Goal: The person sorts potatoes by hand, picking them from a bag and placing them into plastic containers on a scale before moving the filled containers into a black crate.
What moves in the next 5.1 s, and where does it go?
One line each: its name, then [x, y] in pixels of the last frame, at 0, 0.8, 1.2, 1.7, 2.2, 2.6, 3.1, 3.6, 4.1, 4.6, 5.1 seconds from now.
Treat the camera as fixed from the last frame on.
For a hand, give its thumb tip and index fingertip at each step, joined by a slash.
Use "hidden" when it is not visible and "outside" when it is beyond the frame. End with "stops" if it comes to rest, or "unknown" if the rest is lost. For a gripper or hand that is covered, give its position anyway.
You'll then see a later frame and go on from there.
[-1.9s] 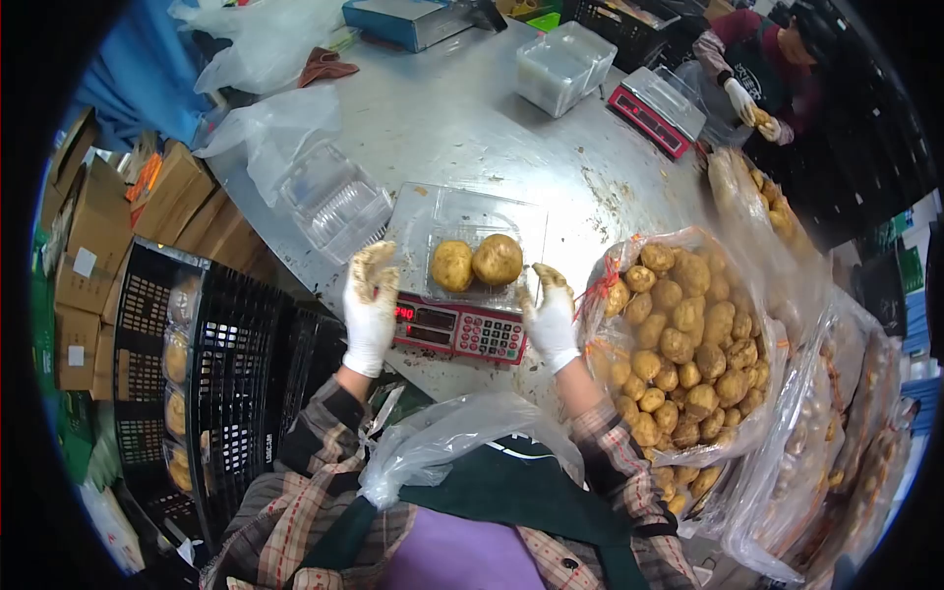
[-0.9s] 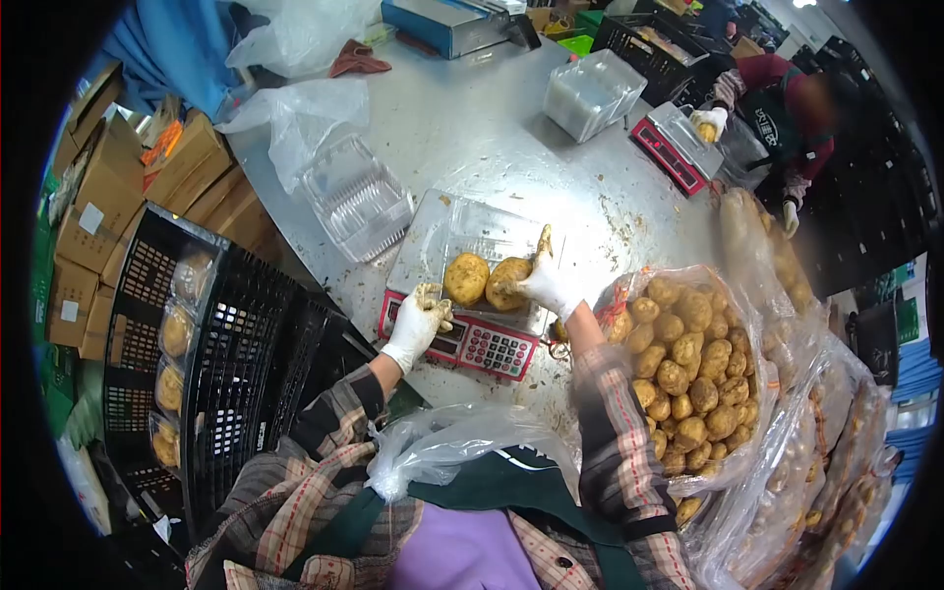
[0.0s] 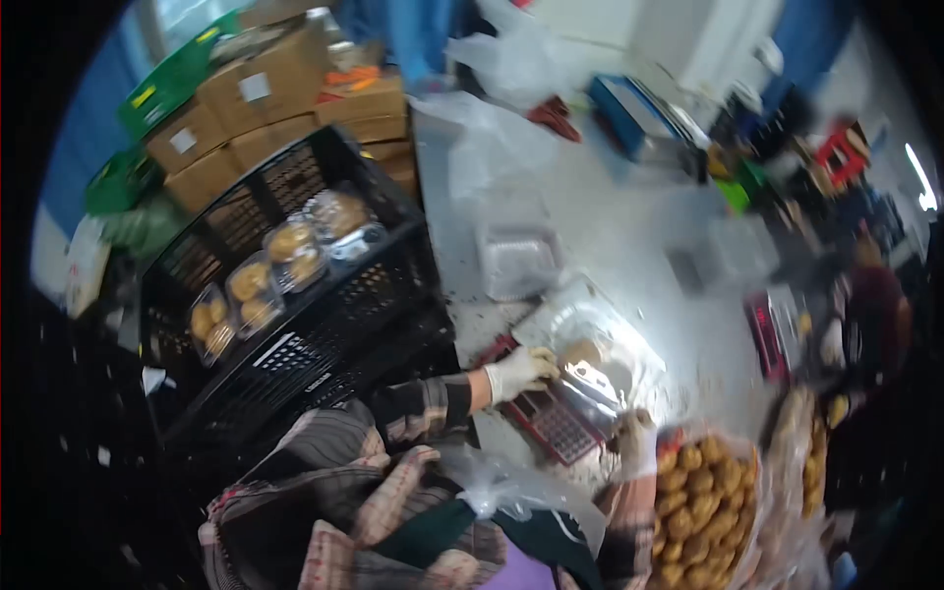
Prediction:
clear clamshell box with two potatoes: [593, 372] [304, 281] hidden hidden hidden hidden hidden hidden hidden hidden hidden
clear plastic clamshell box: hidden hidden hidden [524, 255] [521, 252] [516, 245] [601, 365] [604, 378] stops
large oblong potato: hidden hidden hidden hidden [678, 502] [680, 498] [678, 518] [629, 463] [595, 424] [594, 384] [584, 375]
oval brown potato: hidden hidden hidden hidden hidden hidden hidden hidden [686, 514] [655, 444] [617, 401]
left hand: [550, 365]/[553, 363] [266, 268]/[283, 274] [338, 224]/[343, 212] [508, 270]/[507, 265] [502, 271]/[501, 265] [494, 244]/[492, 242] [567, 392]/[571, 388] [640, 455]/[643, 445] [605, 398]/[625, 422] [607, 377]/[615, 360] [536, 329]/[546, 318]
right hand: [625, 414]/[626, 416] [608, 405]/[601, 396] [618, 433]/[614, 426] [604, 527]/[604, 521] [655, 519]/[663, 520] [662, 488]/[678, 500] [680, 538]/[676, 514] [655, 488]/[664, 476] [673, 517]/[696, 515] [668, 444]/[662, 422] [644, 429]/[647, 423]

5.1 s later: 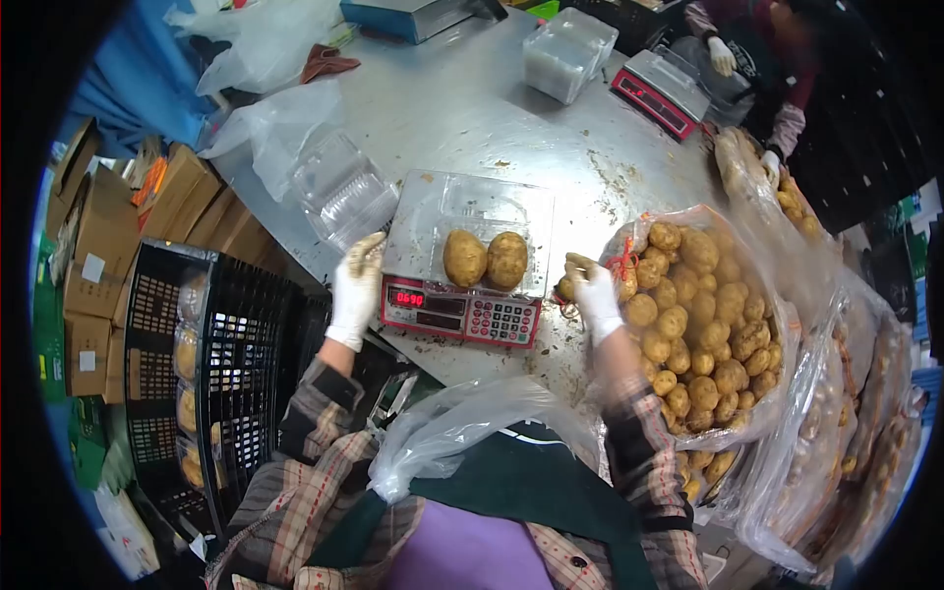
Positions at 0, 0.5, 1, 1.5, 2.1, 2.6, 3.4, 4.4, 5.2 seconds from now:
clear plastic clamshell box: [484, 243] [484, 243] [484, 243] [484, 243] [480, 253] [476, 258] [152, 349] hidden hidden
large oblong potato: [465, 258] [465, 258] [465, 258] [465, 257] [455, 260] [454, 261] [172, 371] hidden hidden
oval brown potato: [506, 260] [506, 260] [506, 260] [506, 260] [506, 260] [496, 272] [97, 380] hidden hidden
small round potato: [568, 289] [568, 289] [570, 294] [530, 224] [483, 240] [480, 240] hidden hidden hidden
left hand: [378, 255]/[380, 239] [377, 283]/[380, 271] [402, 282]/[407, 269] [454, 278]/[445, 242] [430, 292]/[422, 259] [421, 278]/[425, 284] [103, 380]/[110, 356] [195, 307]/[185, 278] [156, 335]/[160, 320]
right hand: [566, 266]/[568, 257] [539, 206]/[544, 202] [566, 300]/[569, 280] [520, 214]/[524, 194] [487, 193]/[521, 179] [538, 294]/[541, 284] [463, 282]/[460, 272] [433, 359]/[422, 291] [357, 431]/[330, 372]

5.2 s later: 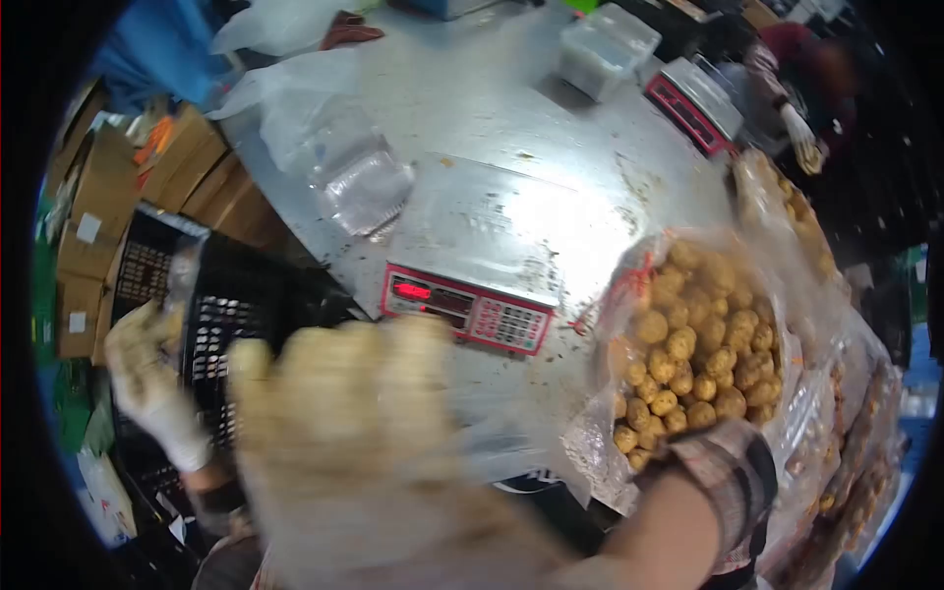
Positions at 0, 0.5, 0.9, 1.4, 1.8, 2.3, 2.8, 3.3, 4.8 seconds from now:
clear plastic clamshell box: hidden hidden hidden hidden hidden [354, 169] [354, 139] [523, 244] [502, 232]
oblong yellow potato: hidden hidden hidden hidden hidden hidden [645, 384] [670, 376] [508, 230]

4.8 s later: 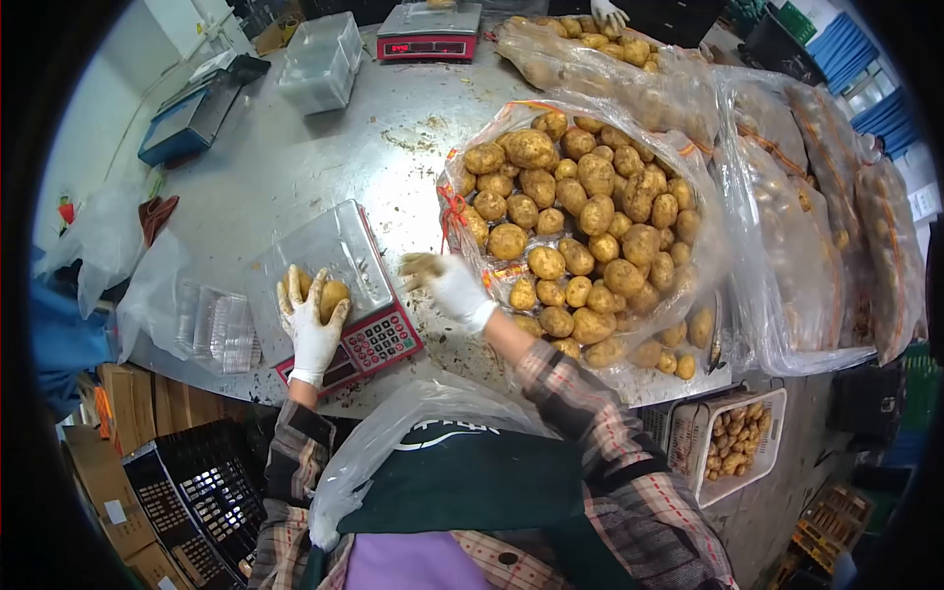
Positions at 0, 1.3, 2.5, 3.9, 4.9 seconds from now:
oblong yellow potato: [297, 286] [265, 302] [296, 291] [302, 286] [302, 286]
oblong yellow potato: [332, 299] [311, 324] [329, 302] stops
small oval potato: hidden [317, 301] [327, 269] [340, 270] [340, 270]
left hand: [336, 302]/[321, 276] [279, 351]/[268, 329] [313, 323]/[310, 320] [253, 419]/[252, 413] [235, 331]/[237, 326]
right hand: [412, 265]/[402, 266] [288, 329]/[283, 309] [314, 319]/[294, 285] [360, 201]/[365, 197] [389, 277]/[389, 271]

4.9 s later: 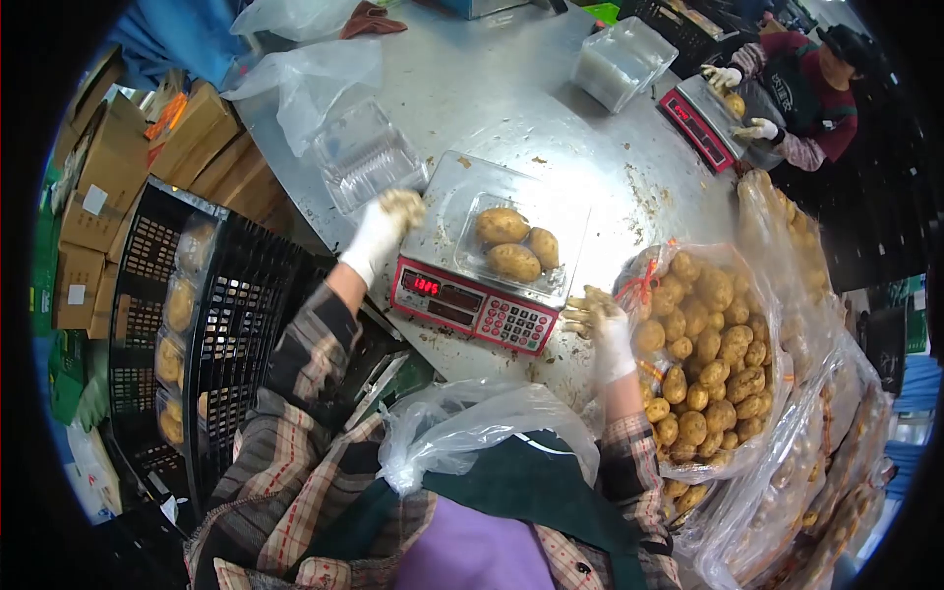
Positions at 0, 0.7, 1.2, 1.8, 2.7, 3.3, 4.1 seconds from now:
clear plastic clamshell box: [516, 239] [495, 246] [138, 360] [189, 479] hidden hidden hidden
clear plastic clamshell box: hidden hidden hidden hidden [382, 181] [358, 129] [515, 241]
oblong yellow potato: [501, 226] [503, 227] [167, 327] hidden hidden hidden hidden
oblong yellow potato: [513, 263] [520, 260] [220, 304] hidden hidden hidden hidden
small oval potato: [543, 248] [386, 246] [173, 259] hidden hidden hidden hidden
large potato with a flat cut side: hidden hidden hidden hidden hidden [678, 470] [643, 408]
left hand: [417, 202]/[419, 198] [495, 197]/[498, 193] [143, 335]/[145, 319] [186, 493]/[182, 473] [371, 197]/[367, 194] [319, 149]/[321, 139] [626, 436]/[671, 385]
right hand: [588, 297]/[584, 289] [582, 305]/[577, 294] [523, 272]/[505, 263] [525, 289]/[507, 289] [588, 391]/[584, 381] [675, 462]/[684, 461] [680, 414]/[657, 389]

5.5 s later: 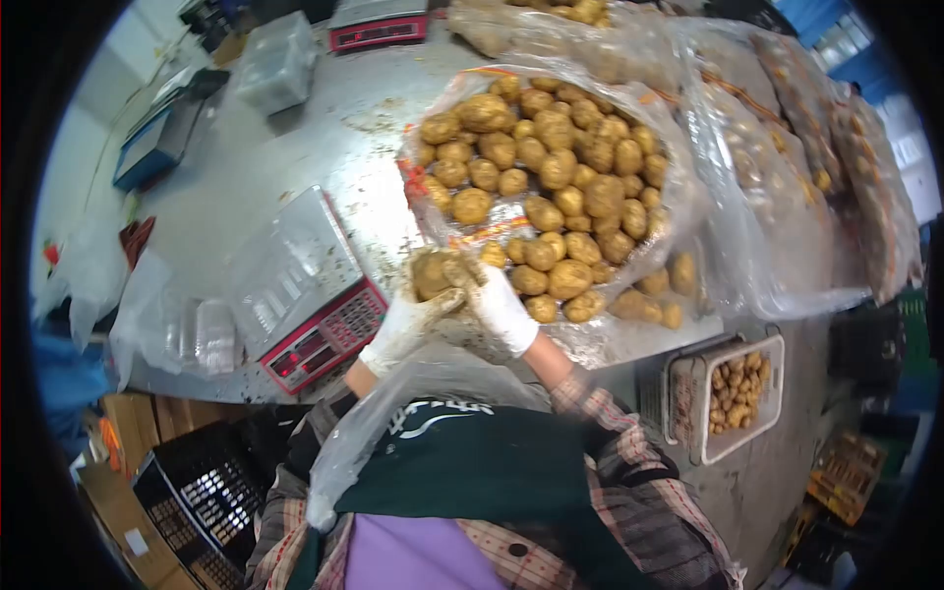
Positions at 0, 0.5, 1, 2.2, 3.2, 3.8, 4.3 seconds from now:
large potato with a flat cut side: [437, 276] [461, 289] [463, 284] [429, 311] [409, 342] [392, 329] [396, 315]
large muddy potato: [603, 195] [603, 195] [603, 195] [576, 196] [412, 280] [404, 274] [413, 279]
left hand: [458, 292]/[436, 254] [448, 264]/[463, 265] [494, 311]/[456, 243] [452, 323]/[441, 286] [419, 309]/[403, 259] [418, 311]/[370, 244] [421, 311]/[392, 257]
right hand: [449, 268]/[439, 267] [445, 322]/[462, 260] [472, 247]/[457, 234] [588, 202]/[575, 173] [433, 283]/[417, 245] [420, 299]/[416, 244] [413, 296]/[414, 250]

